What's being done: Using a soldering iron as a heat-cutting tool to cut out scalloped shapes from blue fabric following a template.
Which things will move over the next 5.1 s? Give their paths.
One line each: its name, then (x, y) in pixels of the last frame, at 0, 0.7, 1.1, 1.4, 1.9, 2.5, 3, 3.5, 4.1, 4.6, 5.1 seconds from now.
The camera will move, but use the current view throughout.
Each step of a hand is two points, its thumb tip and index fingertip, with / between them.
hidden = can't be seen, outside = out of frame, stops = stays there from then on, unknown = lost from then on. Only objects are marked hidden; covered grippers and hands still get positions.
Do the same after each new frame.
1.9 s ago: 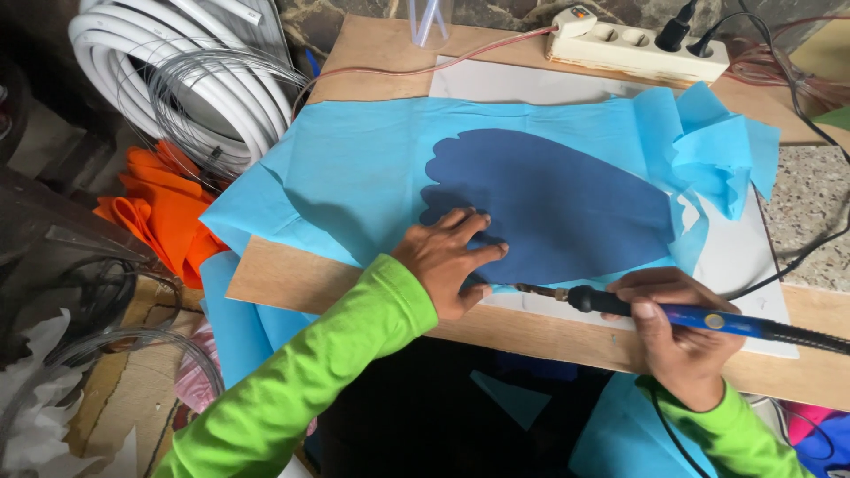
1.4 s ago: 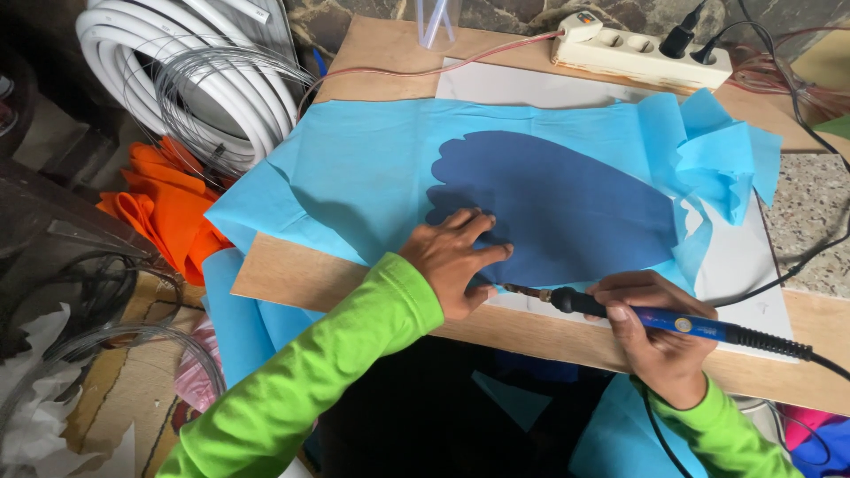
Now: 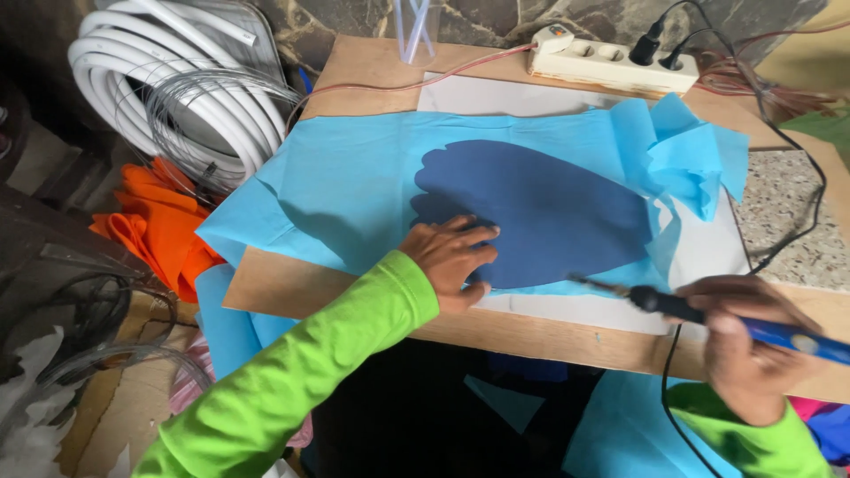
blue and black soldering iron: (717, 319) (685, 287) (759, 289) (799, 252) (729, 243) (735, 251) (754, 241) (774, 235) (780, 239) (777, 239) (792, 234)
left hand: (484, 288)/(486, 260) (525, 260)/(563, 252) (546, 270)/(564, 255) (559, 288)/(564, 254) (556, 283)/(563, 250) (559, 281)/(591, 259) (560, 279)/(593, 260) (561, 278)/(593, 259) (583, 255)/(623, 250) (596, 259)/(620, 258) (604, 258)/(636, 247)
right hand: (718, 305)/(701, 303) (673, 299)/(660, 275) (753, 307)/(742, 284) (835, 263)/(786, 243) (733, 230)/(710, 241) (733, 241)/(725, 250) (756, 229)/(744, 243) (782, 218)/(762, 237) (787, 223)/(763, 239) (783, 223)/(761, 236) (800, 217)/(785, 229)

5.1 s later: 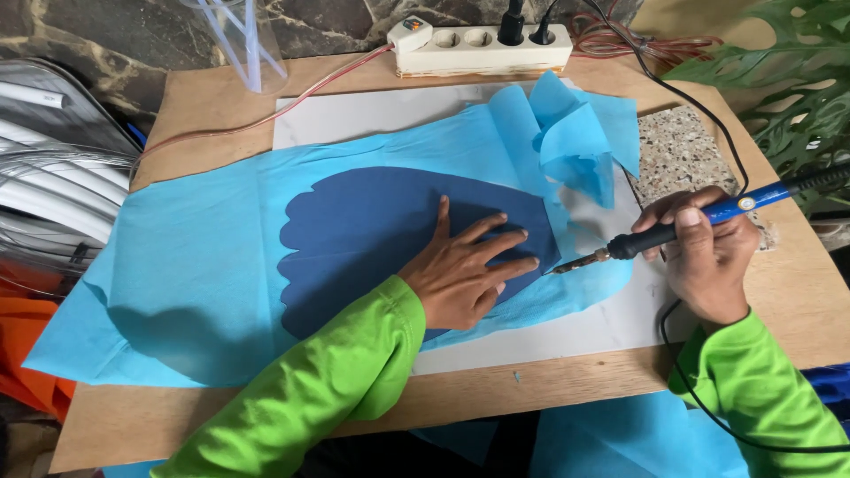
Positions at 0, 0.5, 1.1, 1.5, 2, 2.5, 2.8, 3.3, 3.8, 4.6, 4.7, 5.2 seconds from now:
blue and black soldering iron: (683, 227) (692, 223) (705, 220) (742, 222) (648, 268) (633, 270) (657, 251) (670, 232) (690, 220) (770, 319) (696, 347) (566, 352)
left hand: (503, 285)/(535, 263) (502, 289)/(537, 265) (504, 291)/(535, 266) (499, 285)/(527, 264) (491, 281)/(515, 265) (493, 281)/(514, 263) (495, 285)/(512, 267) (495, 285)/(512, 267) (494, 284)/(512, 267) (485, 284)/(511, 266) (482, 287)/(493, 252) (473, 303)/(477, 256)
right hand: (686, 208)/(676, 221) (698, 202)/(696, 217) (711, 198)/(705, 217) (758, 198)/(735, 214) (649, 255)/(643, 258) (635, 257)/(630, 263) (655, 236)/(655, 248) (672, 217)/(674, 219) (688, 203)/(690, 210) (813, 369)/(778, 306) (683, 361)/(665, 339) (563, 379)/(547, 370)

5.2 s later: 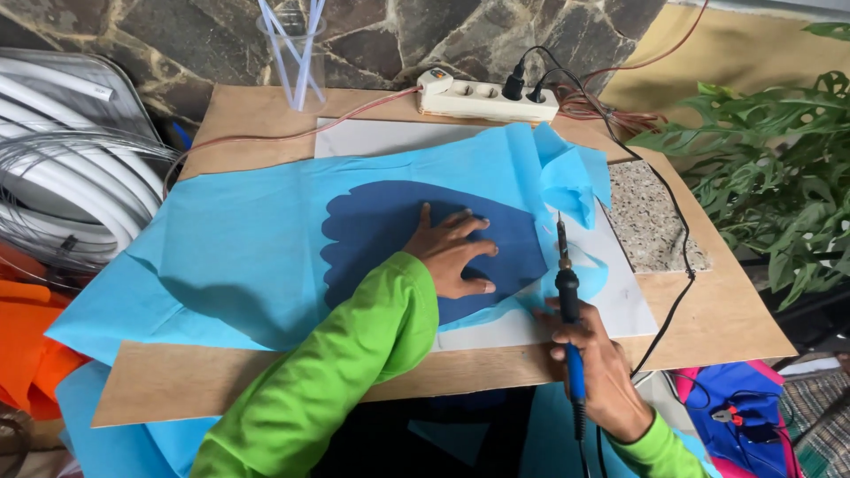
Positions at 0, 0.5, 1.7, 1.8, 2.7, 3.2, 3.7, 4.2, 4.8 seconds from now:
blue and black soldering iron: (571, 325) (551, 333) (581, 295) (572, 296) (576, 275) (588, 264) (600, 263) (612, 260) (607, 270)
left hand: (491, 291)/(492, 256) (477, 286)/(488, 254) (461, 296)/(469, 264) (461, 296)/(468, 264) (471, 299)/(465, 269) (471, 297)/(479, 268) stops
right hand: (568, 348)/(557, 338) (537, 354)/(539, 353) (587, 290)/(561, 291) (578, 291)/(552, 293) (579, 272)/(561, 275) (590, 259)/(571, 263) (601, 254)/(584, 260) (613, 248)/(601, 259) (610, 261)/(594, 267)

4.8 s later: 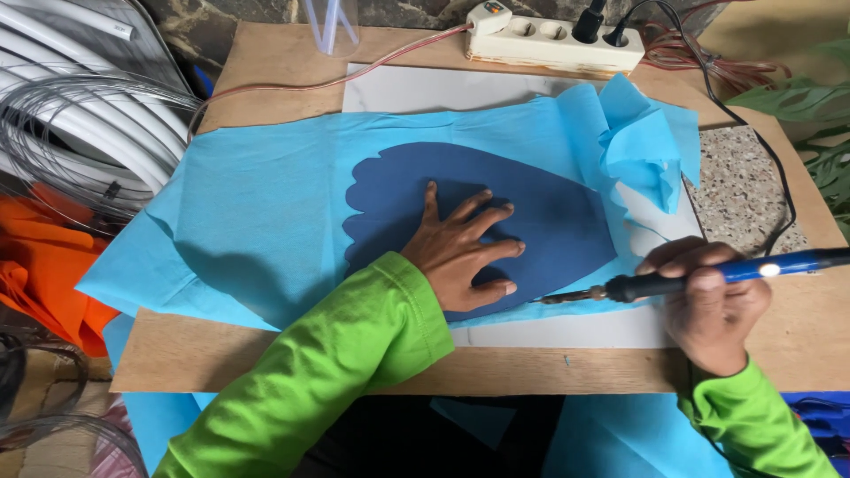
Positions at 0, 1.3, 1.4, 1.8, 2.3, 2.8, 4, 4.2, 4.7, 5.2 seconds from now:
blue and black soldering iron: (693, 279) (670, 278) (671, 277) (679, 270) (704, 262) (770, 342) (549, 364) (564, 359) (693, 304) (602, 330)
left hand: (511, 289)/(516, 253) (509, 290)/(510, 251) (510, 290)/(510, 251) (509, 289)/(509, 252) (510, 290)/(510, 252) (502, 286)/(513, 251) (469, 289)/(472, 238) (466, 292)/(472, 243) (460, 337)/(475, 236) (451, 350)/(474, 238)
right hand: (701, 269)/(674, 272) (672, 269)/(650, 276) (674, 267)/(651, 273) (682, 257)/(657, 265) (709, 247)/(694, 256) (779, 391)/(769, 337) (541, 381)/(531, 375) (548, 378)/(544, 374) (721, 316)/(674, 287) (613, 333)/(579, 322)

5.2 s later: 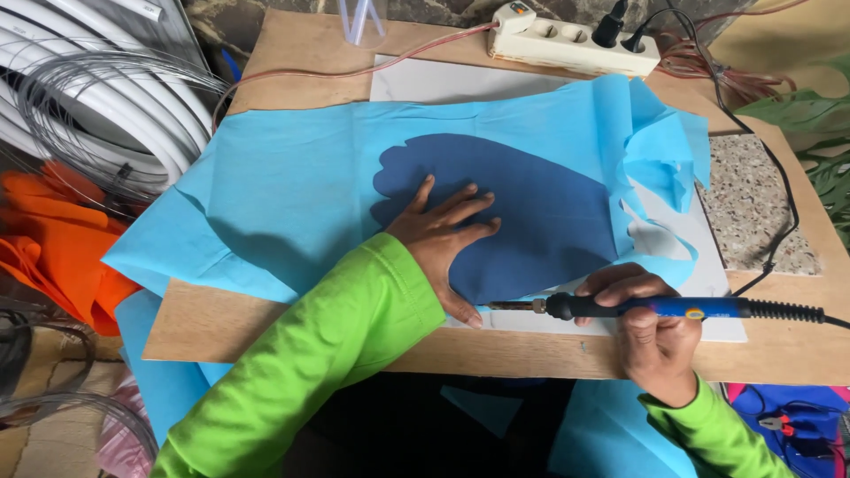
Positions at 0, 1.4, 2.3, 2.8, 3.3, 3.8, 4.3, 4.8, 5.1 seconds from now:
blue and black soldering iron: (630, 308) (670, 296) (675, 292) (651, 299) (656, 282) (671, 272) (693, 274) (698, 294) (682, 295)
left hand: (475, 330)/(498, 225) (489, 317)/(499, 226) (492, 313)/(520, 247) (492, 316)/(521, 245) (492, 316)/(521, 246) (494, 317)/(520, 248) (499, 311)/(519, 250) (511, 315)/(519, 251) (500, 288)/(517, 253)
right hand: (643, 310)/(606, 302) (685, 299)/(648, 289) (690, 292)/(655, 288) (665, 301)/(636, 294) (666, 281)/(631, 279) (683, 269)/(650, 271) (704, 266)/(668, 270) (711, 290)/(672, 284) (694, 291)/(660, 289)

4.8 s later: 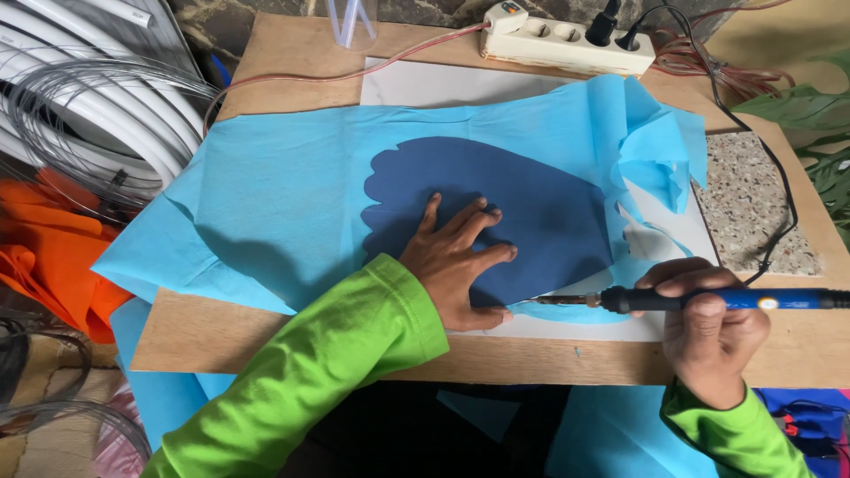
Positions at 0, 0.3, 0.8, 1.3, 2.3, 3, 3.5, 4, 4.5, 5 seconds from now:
blue and black soldering iron: (691, 300) (675, 301) (634, 307) (631, 307) (666, 292) (742, 353) (530, 353) (552, 367) (704, 405) outside
left hand: (503, 322)/(511, 256) (491, 294)/(509, 258) (480, 312)/(511, 255) (476, 327)/(514, 255) (478, 328)/(512, 256) (469, 281)/(501, 251) (481, 292)/(473, 221) (480, 291)/(476, 222) (471, 328)/(472, 220) (473, 322)/(477, 219)
right hand: (703, 297)/(665, 290) (687, 298)/(652, 295) (647, 309)/(626, 315) (644, 309)/(624, 314) (678, 285)/(645, 288) (772, 430)/(740, 360) (516, 368)/(515, 378) (533, 390)/(536, 393) (679, 426)/(677, 428) outside

